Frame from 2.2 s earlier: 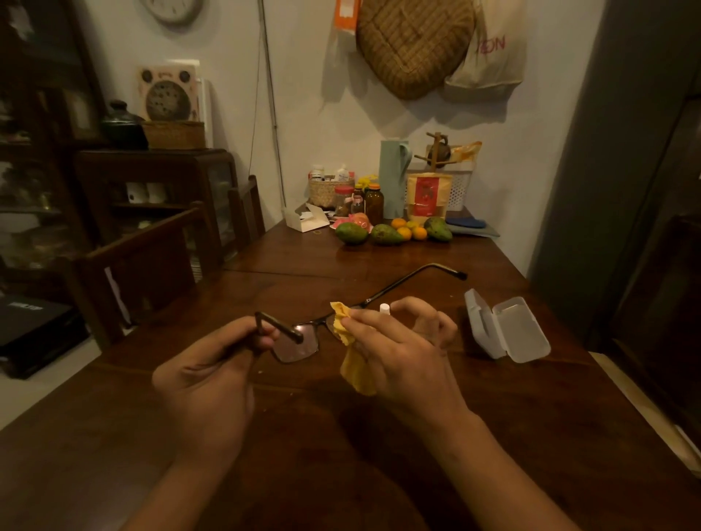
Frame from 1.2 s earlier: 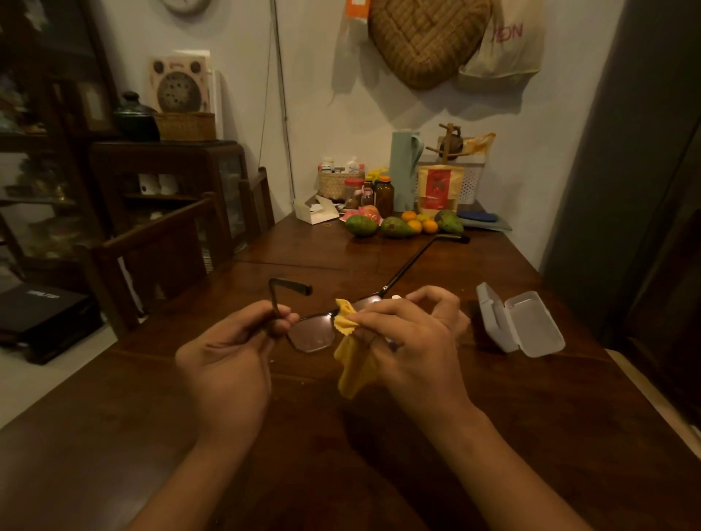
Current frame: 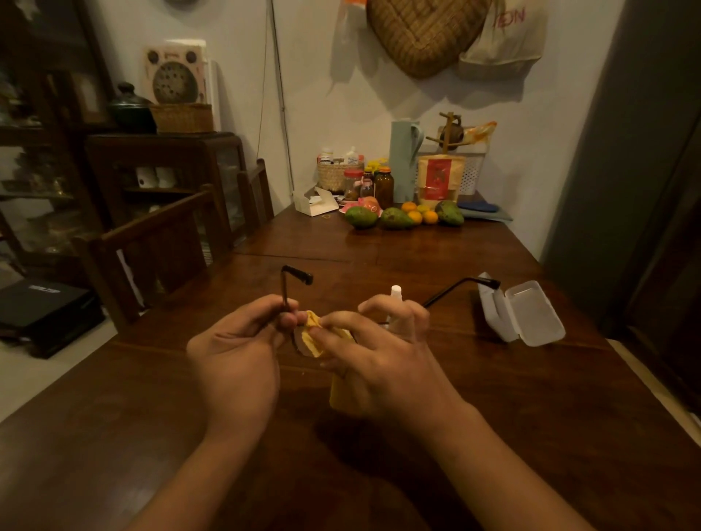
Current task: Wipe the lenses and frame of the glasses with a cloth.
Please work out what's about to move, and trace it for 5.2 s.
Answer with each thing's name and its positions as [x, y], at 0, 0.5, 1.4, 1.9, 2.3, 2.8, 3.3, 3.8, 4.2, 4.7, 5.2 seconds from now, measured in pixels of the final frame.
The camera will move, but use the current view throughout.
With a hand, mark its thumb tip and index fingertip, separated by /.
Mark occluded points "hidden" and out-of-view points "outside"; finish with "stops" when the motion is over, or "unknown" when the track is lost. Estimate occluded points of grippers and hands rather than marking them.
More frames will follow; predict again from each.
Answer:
dark-framed glasses: [332, 327] [331, 328] [333, 326] [334, 327] [331, 330] [325, 317] [321, 335] [331, 329] [328, 340] [330, 342] [333, 334]
yellow cleaning cloth: [337, 378] [335, 395] [346, 386] [334, 393] [338, 391] [344, 381] [335, 407] [338, 378] [341, 402] [328, 408] [349, 391]
left hand: [285, 320]/[289, 295] [278, 322]/[278, 288] [283, 318]/[282, 290] [280, 319]/[275, 283] [282, 317]/[281, 291] [261, 310]/[253, 275] [278, 317]/[279, 288] [280, 313]/[280, 287] [280, 316]/[282, 294] [287, 319]/[294, 295] [284, 312]/[284, 292]
right hand: [333, 360]/[317, 326] [344, 353]/[329, 340] [336, 355]/[314, 328] [335, 358]/[330, 340] [328, 361]/[316, 343] [341, 332]/[337, 320] [320, 372]/[306, 348] [340, 329]/[329, 310] [325, 372]/[316, 359] [310, 371]/[302, 346] [337, 341]/[329, 329]

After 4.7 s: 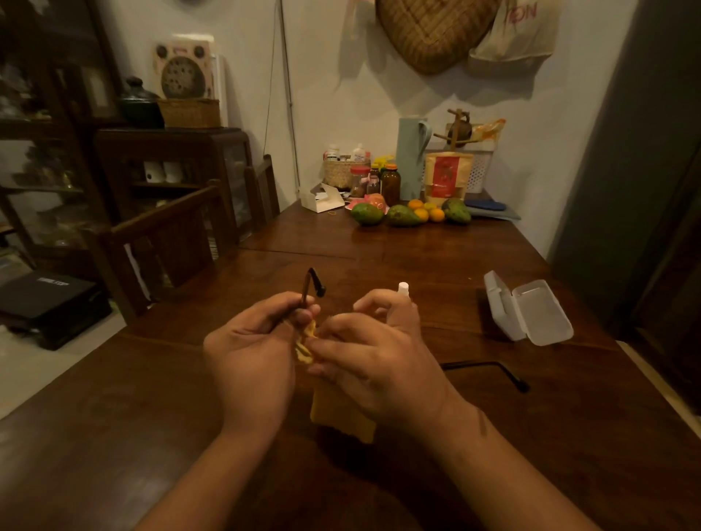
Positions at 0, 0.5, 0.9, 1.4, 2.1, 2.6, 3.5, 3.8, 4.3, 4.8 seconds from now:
dark-framed glasses: [338, 337] [341, 329] [333, 338] [346, 338] [346, 340] [347, 340] [348, 342] [340, 349] [346, 350] [347, 346]
yellow cleaning cloth: [336, 402] [357, 386] [354, 404] [361, 396] [344, 402] [362, 395] [354, 388] [346, 397] [334, 403] [333, 403]
left hand: [296, 313]/[304, 289] [293, 307]/[294, 286] [294, 309]/[300, 289] [303, 312]/[310, 293] [304, 313]/[313, 292] [305, 306]/[310, 289] [306, 310]/[310, 289] [299, 309]/[305, 290] [306, 314]/[315, 296] [312, 313]/[314, 295]
right hand: [318, 365]/[311, 340] [346, 336]/[337, 324] [328, 369]/[314, 351] [336, 360]/[326, 343] [326, 363]/[318, 336] [346, 354]/[335, 341] [344, 356]/[334, 338] [334, 373]/[326, 357] [329, 368]/[321, 353] [324, 364]/[314, 340]

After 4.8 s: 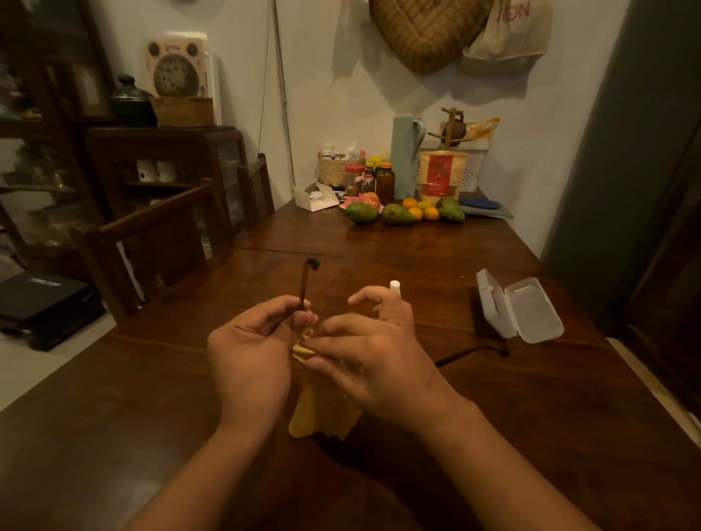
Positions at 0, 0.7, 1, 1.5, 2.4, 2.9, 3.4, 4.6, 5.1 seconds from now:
dark-framed glasses: [336, 345] [328, 343] [333, 340] [338, 338] [311, 320] [332, 336] [321, 331] [323, 330] [329, 326]
yellow cleaning cloth: [322, 402] [328, 404] [333, 399] [338, 398] [345, 411] [315, 390] [313, 405] [291, 397] [304, 370]
left hand: [301, 312]/[302, 294] [295, 309]/[294, 292] [293, 311]/[293, 292] [288, 315]/[292, 295] [254, 294]/[244, 274] [289, 304]/[283, 287] [270, 297]/[262, 279] stops
right hand: [313, 362]/[303, 339] [320, 377]/[298, 352] [328, 369]/[315, 347] [332, 365]/[325, 346] [343, 387]/[326, 371] [314, 358]/[310, 338] [309, 383]/[296, 365] [296, 358]/[282, 358] [314, 340]/[301, 338]

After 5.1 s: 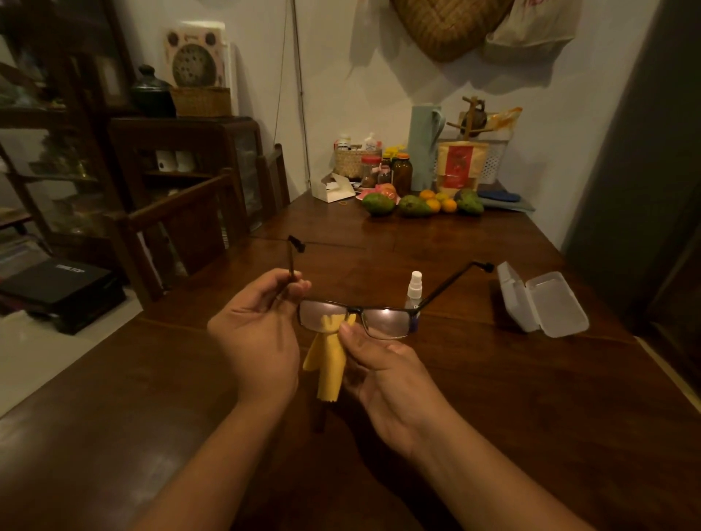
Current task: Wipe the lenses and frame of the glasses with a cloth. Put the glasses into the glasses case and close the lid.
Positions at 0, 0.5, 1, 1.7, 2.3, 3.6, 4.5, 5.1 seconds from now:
dark-framed glasses: [355, 314] [326, 307] [345, 316] [345, 319] [329, 314] [323, 312] [419, 311] [451, 352]
yellow cleaning cloth: [330, 356] [304, 390] [326, 324] [347, 374] [349, 389] [382, 375] [392, 390] [392, 390]
left hand: [294, 288]/[291, 265] [275, 280]/[268, 259] [295, 284]/[289, 269] [301, 285]/[294, 265] [279, 278]/[269, 256] [270, 274]/[255, 258] [349, 284]/[344, 268] [388, 323]/[395, 304]
right hand: [341, 327]/[326, 325] [312, 356]/[298, 348] [335, 359]/[324, 328] [359, 334]/[347, 331] [362, 356]/[356, 358] [388, 351]/[385, 350] [485, 297]/[484, 273] [493, 329]/[488, 321]

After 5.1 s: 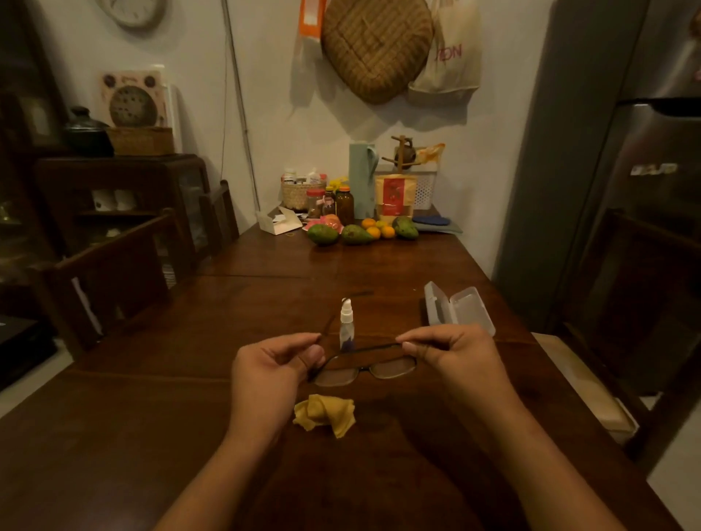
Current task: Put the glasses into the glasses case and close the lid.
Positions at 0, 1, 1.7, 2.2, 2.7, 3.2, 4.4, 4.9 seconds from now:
dark-framed glasses: [364, 369] [413, 322] [476, 293] [461, 308] [444, 317] [444, 321] hidden hidden
translucent plastic glasses case: [459, 310] [459, 310] [456, 318] [453, 323] [443, 325] [452, 319] [438, 326] [438, 329]
left hand: [315, 349]/[319, 332] [373, 360]/[402, 342] [442, 310]/[436, 297] [440, 321]/[433, 308] [438, 327]/[432, 313] [439, 325]/[429, 315] [421, 302]/[413, 290] [424, 310]/[411, 309]
right hand: [406, 345]/[397, 339] [410, 323]/[416, 296] [466, 291]/[475, 295] [451, 300]/[458, 293] [444, 308]/[443, 300] [462, 289]/[471, 271] [438, 340]/[431, 316] [452, 331]/[440, 317]

